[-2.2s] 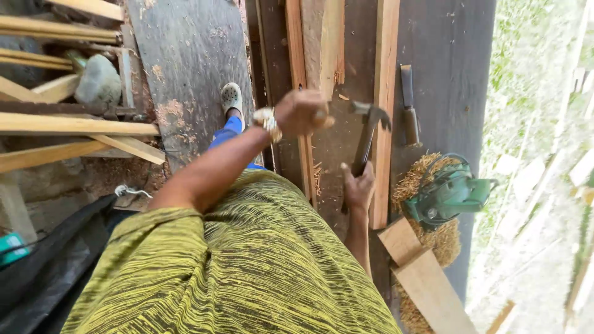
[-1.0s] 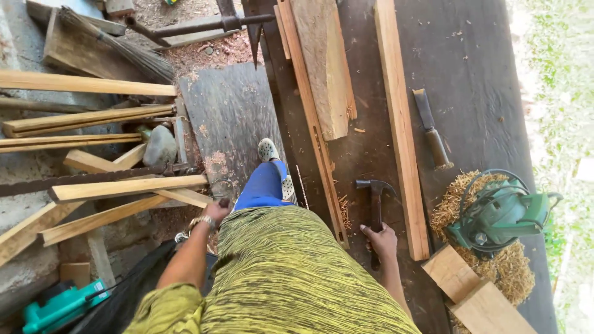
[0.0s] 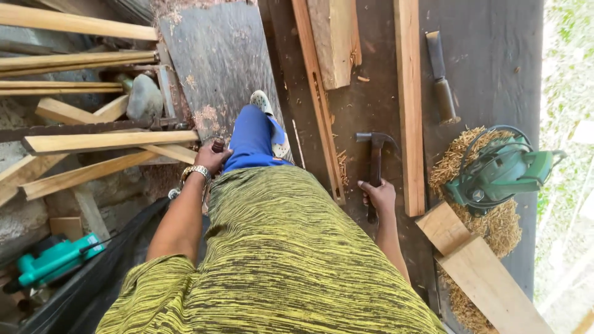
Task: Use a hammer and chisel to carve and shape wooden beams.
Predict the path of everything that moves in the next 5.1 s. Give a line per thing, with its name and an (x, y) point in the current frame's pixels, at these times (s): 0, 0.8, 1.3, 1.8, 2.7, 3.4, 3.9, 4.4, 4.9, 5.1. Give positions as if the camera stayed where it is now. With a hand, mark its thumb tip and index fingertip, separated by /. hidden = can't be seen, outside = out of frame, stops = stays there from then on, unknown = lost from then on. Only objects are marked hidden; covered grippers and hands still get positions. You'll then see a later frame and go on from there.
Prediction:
claw hammer with dark handle: (376, 162) (376, 165) (376, 164) (352, 141) (333, 142) (344, 120) (370, 115) (386, 100) (379, 99) (380, 100)
narrow chisel with reddish-brown handle: (217, 148) (225, 142) (226, 114) (213, 155) (213, 137) (206, 37) (281, 12) (295, 18) stops
left hand: (233, 151)/(227, 153) (237, 146)/(232, 147) (237, 117)/(233, 115) (228, 157)/(224, 159) (225, 142)/(221, 140) (224, 28)/(224, 33) outside/(293, 5) (314, 4)/(304, 14) stops
right hand: (359, 182)/(367, 185) (359, 185)/(366, 187) (360, 179)/(366, 184) (334, 159)/(346, 161) (324, 158)/(337, 161) (326, 137)/(334, 142) (346, 130)/(354, 134) (361, 120)/(372, 121) (355, 119)/(367, 119) (356, 119)/(367, 120)

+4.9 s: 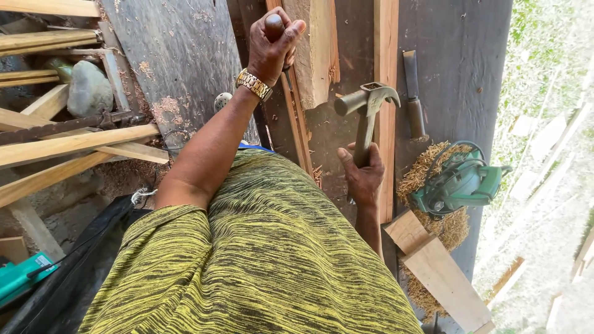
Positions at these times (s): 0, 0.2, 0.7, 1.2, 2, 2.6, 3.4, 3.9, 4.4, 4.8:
claw hammer with dark handle: (365, 131) (365, 133) (366, 129) (454, 57) (488, 24) (341, 66) (354, 57) (340, 79) (378, 113) (375, 133)
narrow chisel with reddish-brown handle: (278, 42) (279, 43) (287, 44) (290, 39) (302, 49) (307, 55) (303, 56) (308, 65) (302, 137) (297, 21)
left hand: (301, 25)/(290, 34) (302, 27)/(291, 36) (310, 29)/(300, 38) (316, 32)/(305, 40) (323, 44)/(309, 51) (323, 54)/(315, 58) (325, 57)/(307, 65) (328, 64)/(319, 63) (321, 148)/(312, 145) (324, 8)/(313, 17)
right hand: (340, 150)/(351, 149) (341, 152)/(351, 150) (342, 150)/(353, 145) (397, 101)/(423, 90) (418, 72)/(447, 65) (343, 107)/(359, 94) (350, 106)/(366, 96) (350, 110)/(357, 101) (352, 136)/(363, 137) (347, 154)/(356, 154)

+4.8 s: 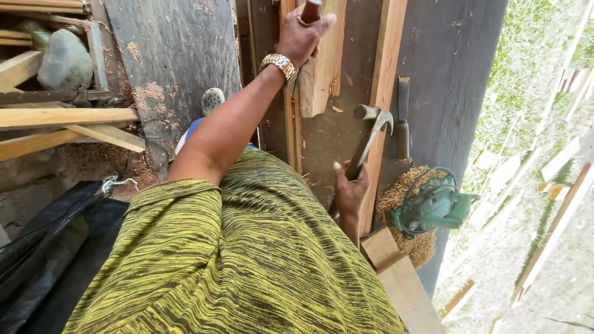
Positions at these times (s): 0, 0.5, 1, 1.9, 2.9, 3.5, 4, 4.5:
claw hammer with dark handle: (366, 148) (366, 143) (363, 142) (364, 141) (437, 84) (505, 46) (560, 58) (345, 89)
narrow chisel with reddish-brown handle: (306, 30) (292, 39) (292, 38) (293, 37) (304, 46) (318, 56) (319, 56) (314, 68)
left hand: (334, 22)/(322, 29) (318, 29)/(309, 40) (317, 27)/(308, 38) (317, 27)/(310, 38) (332, 46)/(316, 52) (342, 56)/(325, 60) (340, 57)/(324, 61) (338, 62)/(331, 62)
right hand: (337, 165)/(345, 166) (338, 159)/(346, 161) (337, 158)/(345, 161) (338, 158)/(346, 159) (382, 121)/(403, 121) (406, 84)/(424, 84) (465, 98)/(479, 97) (344, 119)/(358, 107)

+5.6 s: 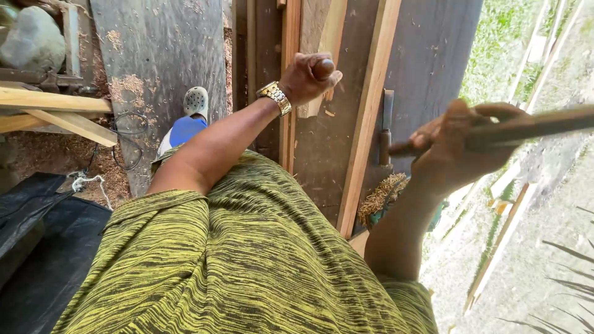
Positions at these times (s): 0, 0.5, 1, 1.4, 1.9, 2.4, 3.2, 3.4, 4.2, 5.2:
claw hammer with dark handle: (534, 126) (379, 90) (351, 129) (317, 177) (310, 168) stops
narrow chisel with reddish-brown handle: (320, 71) (319, 72) (306, 136) (300, 29) (314, 33) (332, 141) (322, 137) (317, 130) (300, 210) (236, 279)
left hand: (342, 73)/(326, 74) (338, 77)/(328, 73) (322, 143)/(316, 140) (321, 34)/(316, 36) (331, 38)/(323, 34) (316, 155)/(331, 171) (298, 143)/(317, 153) (296, 135)/(313, 146) (290, 208)/(305, 214) (220, 283)/(228, 270)
right hand: (452, 102)/(470, 104) (353, 120)/(372, 117) (334, 145)/(346, 143) (312, 194)/(324, 195) (314, 194)/(332, 199) (281, 204)/(301, 221) (275, 208)/(303, 215) (260, 224)/(287, 225) (167, 266)/(167, 263) (143, 293)/(143, 288)

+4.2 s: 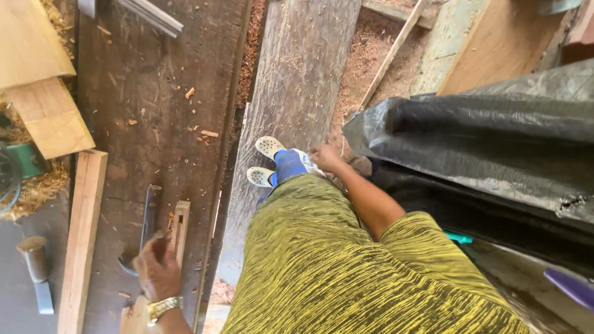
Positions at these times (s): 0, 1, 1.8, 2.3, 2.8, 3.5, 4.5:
claw hammer with dark handle: (148, 225) (148, 225) (148, 225) (148, 225) (148, 225) (148, 225) (134, 229)
narrow chisel with reddish-brown handle: (160, 250) (247, 171) (252, 196) (241, 201) (226, 242) (288, 271) outside
left hand: (171, 252)/(153, 244) (265, 173)/(254, 179) (262, 194)/(255, 186) (251, 202)/(247, 195) (240, 240)/(235, 246) (286, 266)/(288, 267) outside
right hand: (311, 160)/(311, 155) (342, 132)/(341, 131) (348, 114)/(347, 110) (334, 124)/(334, 119) (308, 154)/(306, 148) (166, 228)/(155, 226) (144, 221)/(126, 220)

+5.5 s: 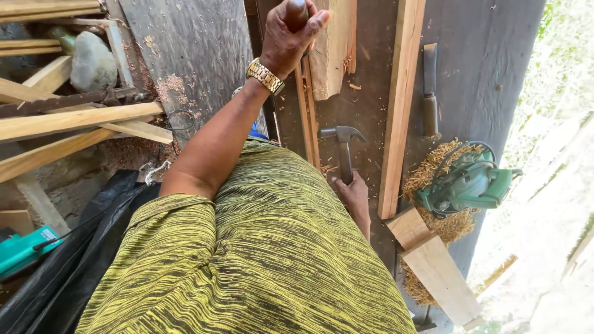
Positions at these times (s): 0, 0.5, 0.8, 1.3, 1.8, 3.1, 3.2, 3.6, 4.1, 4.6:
claw hammer with dark handle: (345, 160) (346, 158) (348, 158) (366, 155) (377, 149) (357, 57) (358, 63) (593, 120) (371, 63) (424, 50)
narrow chisel with reddish-brown handle: (298, 23) (308, 34) (305, 24) (293, 27) (294, 27) (321, 32) (322, 40) (325, 32) stops
left hand: (325, 16)/(316, 23) (338, 33)/(325, 20) (335, 23)/(326, 33) (315, 16)/(313, 29) (315, 18)/(312, 31) (342, 32)/(331, 32) (340, 37)/(336, 32) (345, 34)/(327, 37) (348, 41)/(338, 41) (345, 37)/(329, 41)
right hand: (335, 177)/(344, 176) (336, 177)/(346, 176) (336, 177)/(347, 180) (346, 172)/(353, 174) (353, 165)/(363, 167) (364, 97)/(380, 90) (362, 105)/(378, 95) outside/(585, 85) (369, 111)/(387, 102) (390, 97)/(402, 84)

